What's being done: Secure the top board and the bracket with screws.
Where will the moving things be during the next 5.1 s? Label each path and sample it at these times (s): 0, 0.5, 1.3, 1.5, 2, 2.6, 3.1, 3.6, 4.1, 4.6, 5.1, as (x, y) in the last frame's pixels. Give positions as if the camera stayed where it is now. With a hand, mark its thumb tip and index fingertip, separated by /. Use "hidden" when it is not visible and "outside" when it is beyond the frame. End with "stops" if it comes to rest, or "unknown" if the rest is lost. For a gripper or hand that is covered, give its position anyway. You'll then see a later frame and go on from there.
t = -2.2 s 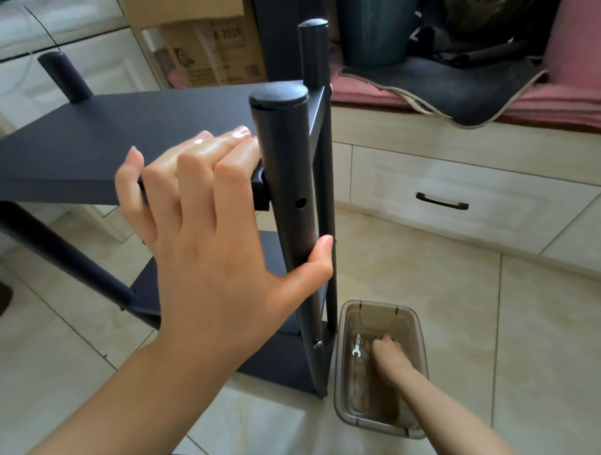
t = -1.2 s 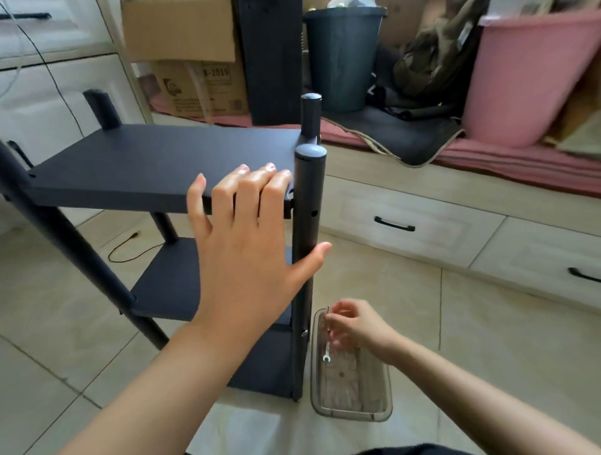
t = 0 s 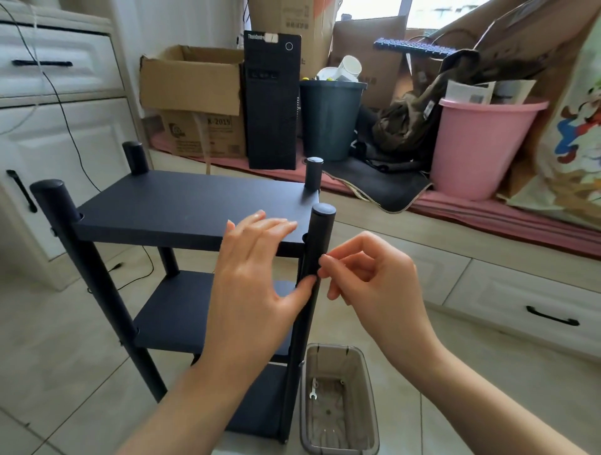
silver screw: (321, 269) (330, 262) (328, 257) stops
left hand: (313, 271)/(292, 229) (285, 240)/(291, 241) (294, 231)/(316, 243) (294, 233)/(315, 242) (293, 235)/(313, 243) (294, 235)/(312, 242) (294, 234)/(310, 246) (297, 239)/(312, 242) (297, 241)/(311, 244) (299, 247)/(308, 245) (301, 252)/(298, 244)
right hand: (322, 260)/(332, 264) (326, 273)/(328, 264) (324, 265)/(335, 263) (322, 266)/(336, 266) (317, 259)/(331, 262) (322, 261)/(330, 259) stops

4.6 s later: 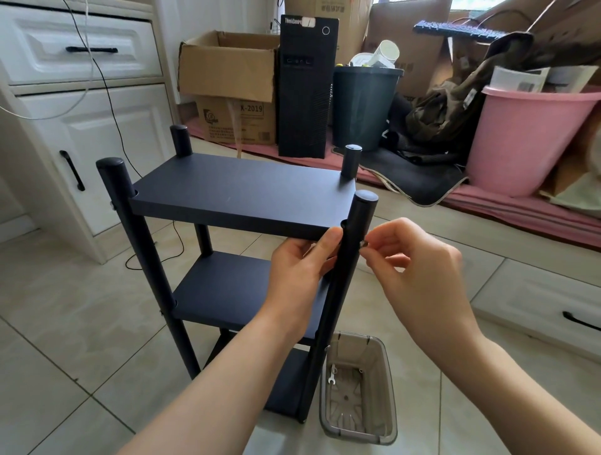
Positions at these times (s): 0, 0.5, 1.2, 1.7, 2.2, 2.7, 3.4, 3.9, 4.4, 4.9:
left hand: (337, 231)/(343, 231) (339, 236)/(333, 229) (341, 248)/(346, 244) (360, 243)/(343, 213) (360, 233)/(346, 217) stops
right hand: (361, 248)/(366, 243) (359, 246)/(364, 249) (356, 244)/(365, 247) (361, 247)/(364, 248) (370, 303)/(370, 299) (359, 372)/(358, 377) (361, 374)/(355, 374) (366, 377)/(361, 377) (352, 365)/(353, 366) (372, 286)/(356, 303)

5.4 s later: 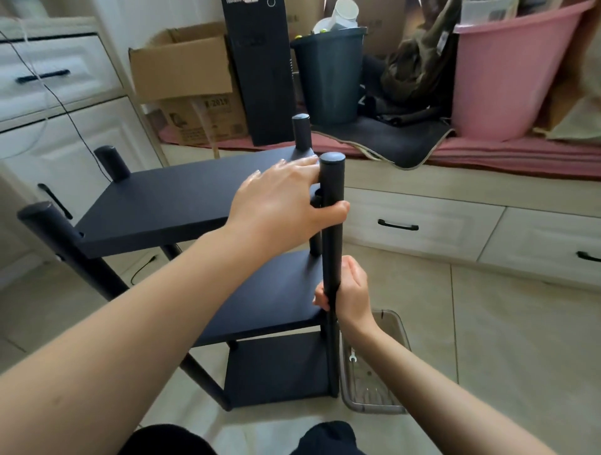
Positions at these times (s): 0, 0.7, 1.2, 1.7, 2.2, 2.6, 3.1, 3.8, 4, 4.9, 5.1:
black three-tier shelf rack: (254, 291) (200, 306) (212, 303) (260, 321) (298, 339) (302, 338) (315, 340) (323, 335) (324, 334) (330, 331) (333, 333)
left hand: (348, 195)/(336, 176) (120, 172)/(119, 121) (79, 180)/(76, 130) (96, 251)/(99, 208) (138, 330)/(143, 294) (146, 352)/(148, 317) (165, 393)/(166, 357) (175, 398)/(168, 310) (170, 403)/(181, 304) (171, 391)/(200, 308) (169, 406)/(195, 310)
right hand: (340, 258)/(333, 274) (236, 233)/(227, 249) (215, 229)/(210, 247) (228, 248)/(230, 263) (235, 293)/(249, 296) (233, 306)/(248, 310) (245, 325)/(257, 326) (246, 336)/(260, 341) (245, 339)/(260, 346) (160, 374)/(198, 370) (157, 401)/(196, 382)

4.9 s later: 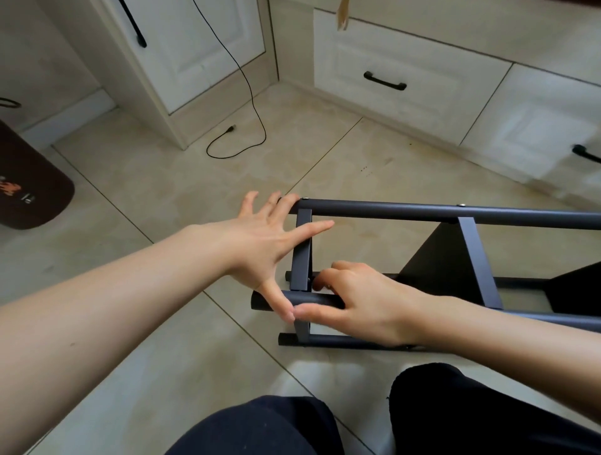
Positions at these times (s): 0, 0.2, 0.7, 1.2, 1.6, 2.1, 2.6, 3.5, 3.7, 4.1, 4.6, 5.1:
black three-tier shelf rack: (446, 277) (445, 278) (447, 281) (447, 283) (445, 283) (448, 282) (451, 282) (456, 281) (456, 283) (453, 277) (449, 274) (450, 270)
silver screw: (293, 322) (292, 323) (292, 324) (302, 336) (308, 346) (308, 349) (309, 352) (308, 351) (309, 353) (311, 363) stops
small metal nut: hidden (313, 300) (311, 300) hidden hidden hidden hidden (335, 316) (334, 315) (332, 313) (330, 311) (314, 324)
left hand: (293, 321)/(329, 216) (288, 337)/(324, 219) (287, 339)/(327, 227) (301, 347)/(336, 231) (306, 359)/(327, 230) (308, 359)/(321, 271) (306, 361)/(309, 264) (306, 368)/(330, 241) (310, 371)/(333, 241) (314, 373)/(326, 276) (308, 375)/(308, 292) (308, 378)/(306, 295)
right hand: (293, 306)/(324, 301) (281, 334)/(322, 316) (284, 330)/(323, 312) (303, 339)/(343, 321) (306, 353)/(338, 325) (304, 356)/(323, 319) (308, 360)/(318, 317) (303, 356)/(331, 326) (307, 362)/(325, 322) (336, 300)/(326, 311) (333, 312)/(331, 312) (314, 321)/(317, 323)

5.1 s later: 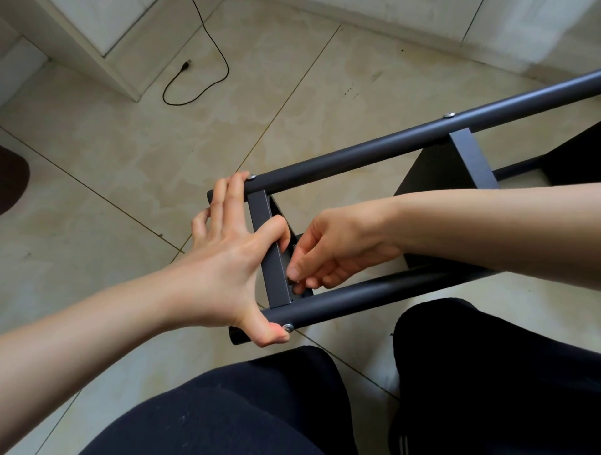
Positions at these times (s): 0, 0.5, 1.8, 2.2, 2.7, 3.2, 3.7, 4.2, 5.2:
left hand: (285, 344)/(276, 252) (286, 343)/(276, 254) (289, 347)/(277, 178) stops
right hand: (292, 278)/(295, 280) (285, 284)/(288, 280) (289, 290)/(288, 295) (287, 289)/(295, 296) (286, 289)/(294, 298) (285, 289)/(293, 298) (285, 290)/(294, 299) (285, 290)/(296, 299) (286, 290)/(302, 300)

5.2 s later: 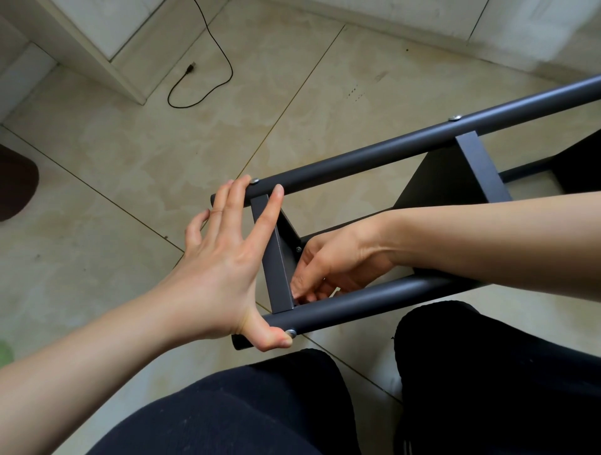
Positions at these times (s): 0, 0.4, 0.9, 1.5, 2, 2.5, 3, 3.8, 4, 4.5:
black three-tier shelf rack: (453, 199) (453, 200) (453, 202) (453, 201) (454, 201) (454, 201) (456, 202) (466, 221) (464, 231) (472, 233)
silver screw: (291, 333) (291, 333) (292, 334) (291, 333) (291, 333) (291, 332) (292, 333) (297, 319) (296, 318) (294, 310)
left hand: (289, 351)/(279, 186) (289, 351)/(278, 184) (291, 349)/(279, 184) (291, 351)/(280, 184) (292, 351)/(280, 185) (290, 350)/(280, 185) (292, 347)/(278, 182) (299, 328)/(272, 199) (300, 323)/(250, 216) (299, 332)/(257, 264)
right hand: (289, 295)/(305, 306) (287, 295)/(297, 304) (290, 296)/(295, 306) (290, 295)/(297, 305) (291, 294)/(299, 305) (291, 296)/(299, 304) (288, 288)/(302, 306) (344, 309)/(347, 297) (339, 302)/(341, 293) (338, 298)/(344, 288)

